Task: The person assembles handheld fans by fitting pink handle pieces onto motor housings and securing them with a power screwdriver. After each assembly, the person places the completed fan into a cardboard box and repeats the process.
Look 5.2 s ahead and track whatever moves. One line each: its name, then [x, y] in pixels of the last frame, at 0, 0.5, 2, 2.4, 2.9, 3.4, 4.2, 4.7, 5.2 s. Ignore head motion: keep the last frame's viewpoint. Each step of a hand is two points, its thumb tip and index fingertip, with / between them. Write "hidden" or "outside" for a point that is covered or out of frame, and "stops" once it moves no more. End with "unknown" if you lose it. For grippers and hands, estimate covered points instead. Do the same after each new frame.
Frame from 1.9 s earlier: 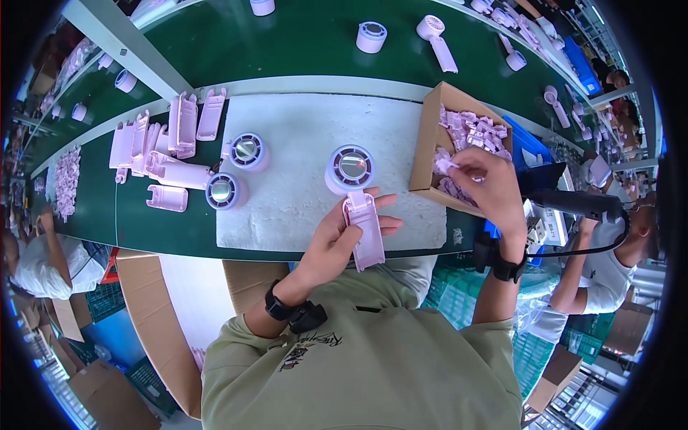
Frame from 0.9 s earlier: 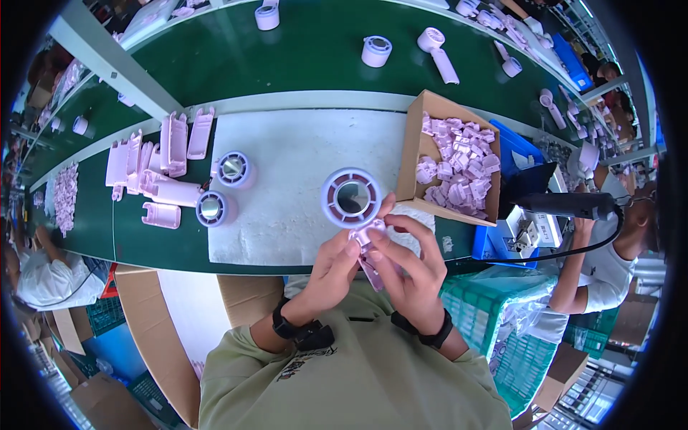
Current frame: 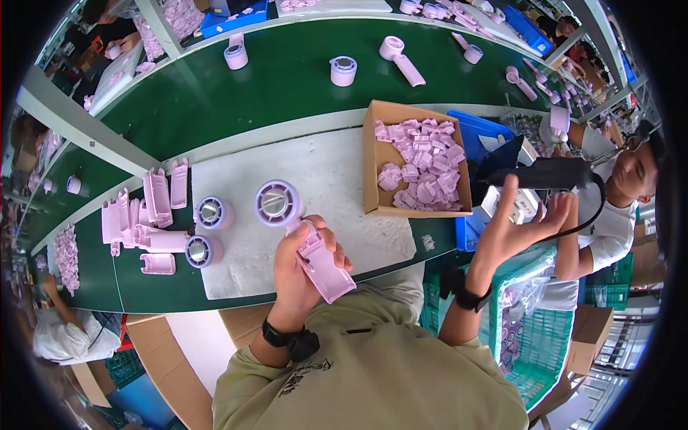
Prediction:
lilac handheld fan with pink handle: [299, 231] [356, 238] [370, 247] [372, 249] [368, 240] [277, 81] [238, 115] stops
black power screwdriver: [543, 175] [574, 259] [498, 290] [497, 290] [496, 285] [528, 244] [522, 200] [529, 178] [529, 178]
lilac fan motor housing: [214, 213] [214, 213] [214, 213] [214, 213] [214, 213] [214, 213] [214, 213] [212, 211] [302, 230]
pink handle shell: [158, 263] [158, 263] [158, 263] [158, 263] [158, 263] [158, 263] [158, 263] [163, 270] [157, 305]
small pink hinge cover: [311, 245] [329, 255] hidden hidden hidden hidden hidden hidden hidden
left hand: [299, 226]/[324, 223] [320, 240]/[348, 245] [379, 241]/[398, 242] [380, 246]/[401, 249] [368, 235]/[393, 241] [289, 78]/[278, 89] [158, 275]/[157, 264] [160, 275]/[139, 273] [154, 298]/[157, 278]
right hand: [518, 179]/[565, 196] [571, 231]/[578, 231] [527, 297]/[525, 271] [524, 300]/[523, 274] [523, 302]/[523, 278] [521, 233]/[520, 221] [480, 202]/[519, 207] [215, 226]/[214, 194] [313, 247]/[309, 207]

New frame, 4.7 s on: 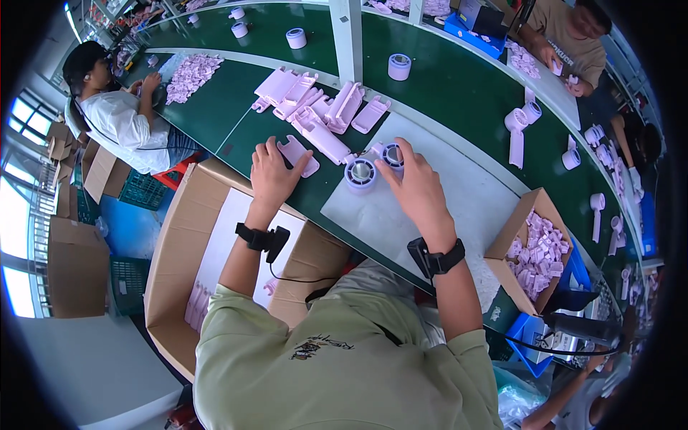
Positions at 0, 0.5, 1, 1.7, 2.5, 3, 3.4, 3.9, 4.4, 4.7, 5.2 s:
black power screwdriver: [584, 328] [584, 328] [584, 328] [584, 328] [584, 328] [584, 328] [584, 328] [584, 328] [599, 317] [568, 394] [578, 380]
lilac fan motor housing: [393, 157] [457, 229] [474, 250] [468, 224] [479, 228] [483, 235] [478, 235] [486, 232] [493, 230] [507, 259] [518, 278]
pink handle shell: [299, 157] [282, 176] [428, 276] [445, 265] [461, 283] [481, 285] [490, 285] [505, 272] [499, 291] [498, 306] [498, 313]
small pink hinge cover: hidden hidden hidden [513, 247] [466, 260] [469, 271] [461, 270] [473, 257] [464, 262] hidden hidden
left hand: [285, 158]/[269, 140] [278, 169]/[289, 158] [447, 281]/[455, 283] [437, 238]/[469, 254] [457, 279]/[478, 259] [470, 268]/[485, 251] [474, 256]/[491, 262] [477, 240]/[499, 244] [465, 235]/[487, 251] [464, 276]/[473, 285] [478, 289]/[473, 306]
right hand: [385, 168]/[403, 147] [451, 247]/[473, 219] [480, 279]/[491, 234] [515, 254]/[520, 239] [468, 274]/[485, 258] [467, 281]/[467, 275] [463, 276]/[447, 288] [458, 278]/[470, 275] [594, 293]/[605, 305] [584, 359]/[591, 364] [582, 354]/[587, 350]

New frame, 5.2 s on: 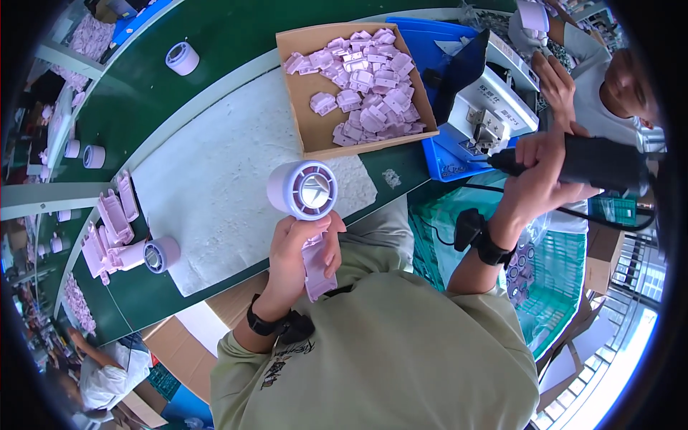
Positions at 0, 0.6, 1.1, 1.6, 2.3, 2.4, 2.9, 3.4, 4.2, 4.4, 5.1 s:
black power screwdriver: [581, 163] [444, 308] [432, 310] [513, 281] [524, 128] [519, 103] [514, 95] stops
lilac fan motor housing: [303, 190] [272, 206] [271, 213] [227, 170] [127, 63] stops
lilac fan motor housing: [161, 255] [161, 255] [161, 255] [161, 255] [161, 255] [161, 255] [161, 255] [171, 242] [202, 212] [201, 204] [232, 188]
pink handle shell: [317, 269] [300, 281] [304, 285] [246, 259] [132, 92] stops
pink handle shell: [115, 217] [115, 217] [115, 217] [115, 217] [115, 217] [115, 217] [104, 211] [168, 309] [235, 271] [240, 263] [277, 242]
left hand: [316, 216]/[338, 228] [346, 198]/[365, 213] [352, 209]/[369, 225] [316, 183]/[337, 192] [116, 170]/[113, 173] [100, 213]/[100, 217] [101, 203]/[96, 209] [156, 306]/[154, 275] [196, 254]/[249, 223] [194, 243]/[247, 208] [267, 238]/[275, 197]
right hand: [553, 125]/[553, 114] [516, 285]/[541, 268] [500, 291]/[526, 276] [589, 303]/[608, 268] [495, 106]/[507, 90] [487, 88]/[507, 77] [251, 237]/[233, 205] [190, 249]/[163, 223] [329, 86]/[312, 58] [340, 79]/[325, 56] [343, 98]/[334, 79]

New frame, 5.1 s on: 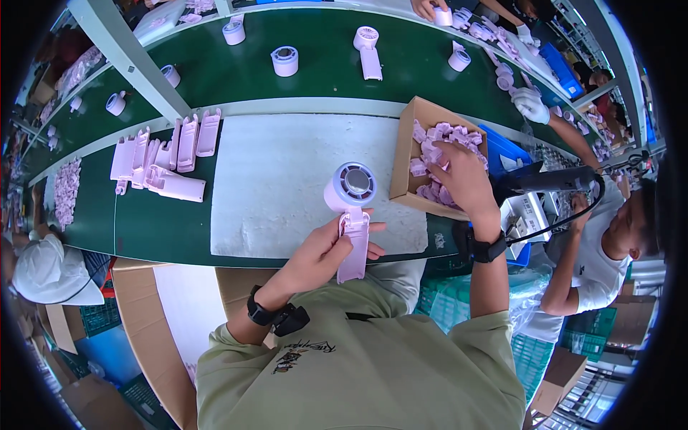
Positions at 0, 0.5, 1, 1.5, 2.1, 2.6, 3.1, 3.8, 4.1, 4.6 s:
black power screwdriver: [550, 181] [550, 181] [550, 181] [550, 181] [550, 181] [550, 181] [563, 257] [553, 294] [532, 293] [530, 293]
lilac fan motor housing: [350, 187] [368, 175] [367, 177] [372, 182] [366, 216] [337, 199] [379, 212] [431, 212] [438, 210] [438, 211]
pink handle shell: [353, 247] [381, 238] [381, 233] [378, 247] [396, 257] [373, 249] [370, 273] [410, 275] [417, 275] [416, 277]
small pink hinge cover: [434, 157] [393, 210] [398, 210] [380, 217] hidden hidden hidden hidden hidden hidden
left hand: [354, 240]/[372, 213] [374, 231]/[385, 199] [384, 231]/[386, 201] [382, 238]/[387, 208] [386, 252]/[406, 222] [365, 213]/[380, 205] [381, 230]/[391, 243] [432, 237]/[435, 251] [439, 234]/[442, 250] [439, 235]/[443, 250]
right hand: [435, 169]/[435, 153] [400, 226]/[406, 203] [402, 232]/[407, 207] [392, 238]/[390, 227] [386, 257]/[371, 245] [374, 253]/[367, 228] [548, 211]/[563, 208] [573, 274]/[576, 262] [555, 297]/[571, 270] [554, 301]/[569, 271]

